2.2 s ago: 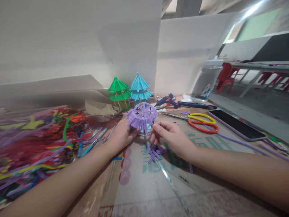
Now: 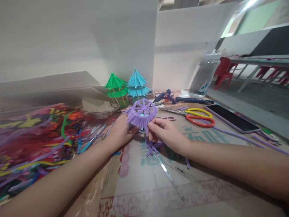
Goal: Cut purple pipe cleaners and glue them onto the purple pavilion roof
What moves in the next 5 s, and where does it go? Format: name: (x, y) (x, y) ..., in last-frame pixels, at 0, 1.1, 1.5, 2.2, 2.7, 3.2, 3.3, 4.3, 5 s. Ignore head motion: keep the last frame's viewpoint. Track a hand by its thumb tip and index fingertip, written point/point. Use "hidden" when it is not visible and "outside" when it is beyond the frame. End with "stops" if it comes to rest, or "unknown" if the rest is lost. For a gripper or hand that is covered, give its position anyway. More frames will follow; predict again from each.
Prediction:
right hand: (145, 124)/(150, 132) (154, 127)/(141, 120) (150, 123)/(150, 128) (149, 123)/(153, 128) (147, 123)/(147, 131) (146, 122)/(148, 132) (147, 122)/(151, 131) (154, 128)/(147, 124) (151, 122)/(155, 125)

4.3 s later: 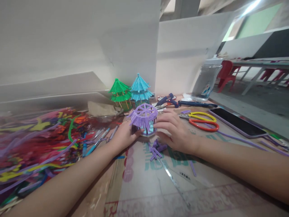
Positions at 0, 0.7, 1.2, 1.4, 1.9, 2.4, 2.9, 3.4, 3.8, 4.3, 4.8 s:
left hand: (142, 129)/(142, 120) (141, 128)/(139, 121) (137, 128)/(139, 122) (137, 128)/(139, 122) (139, 127)/(137, 122) (136, 129)/(137, 122) (138, 126)/(137, 121) stops
right hand: (158, 132)/(151, 128) (154, 126)/(158, 130) (155, 122)/(159, 133) (154, 124)/(158, 133) (158, 116)/(159, 122) (154, 124)/(158, 132) (162, 118)/(160, 124) (162, 113)/(161, 120) (166, 106)/(168, 116) (168, 104)/(171, 110) (175, 109)/(179, 111)

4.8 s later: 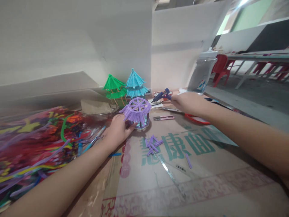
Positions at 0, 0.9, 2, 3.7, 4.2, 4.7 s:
purple pipe cleaner pavilion: (138, 113) (143, 118) (144, 117) hidden (137, 113) (137, 113)
right hand: (171, 103)/(175, 106) (160, 119)/(153, 118) (160, 111)/(165, 119) (169, 104)/(171, 107) (169, 109)/(167, 111) (164, 113)/(170, 115)

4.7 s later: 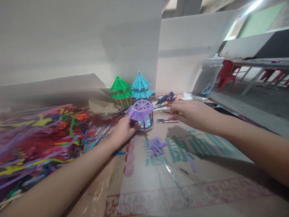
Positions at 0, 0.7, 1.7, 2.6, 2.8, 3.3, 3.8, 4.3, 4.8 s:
left hand: (140, 124)/(137, 121) (141, 126)/(137, 128) (137, 124)/(139, 119) (137, 123)/(140, 116) (137, 124)/(140, 117) (137, 123)/(139, 120) (137, 123)/(138, 120) (137, 123)/(138, 121) (136, 123)/(139, 118)
right hand: (169, 116)/(174, 118) (159, 126)/(164, 127) (161, 124)/(159, 124) (161, 121)/(161, 122) (161, 121)/(161, 123) (160, 121)/(164, 125) (162, 145)/(160, 144) (168, 112)/(174, 115) (169, 106)/(169, 101)

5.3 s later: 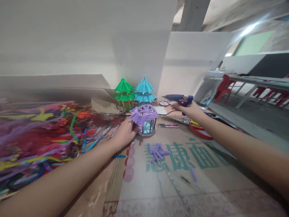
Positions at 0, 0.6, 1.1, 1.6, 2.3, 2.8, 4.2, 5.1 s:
dark blue hot glue gun: (173, 110) (184, 124) (183, 125) stops

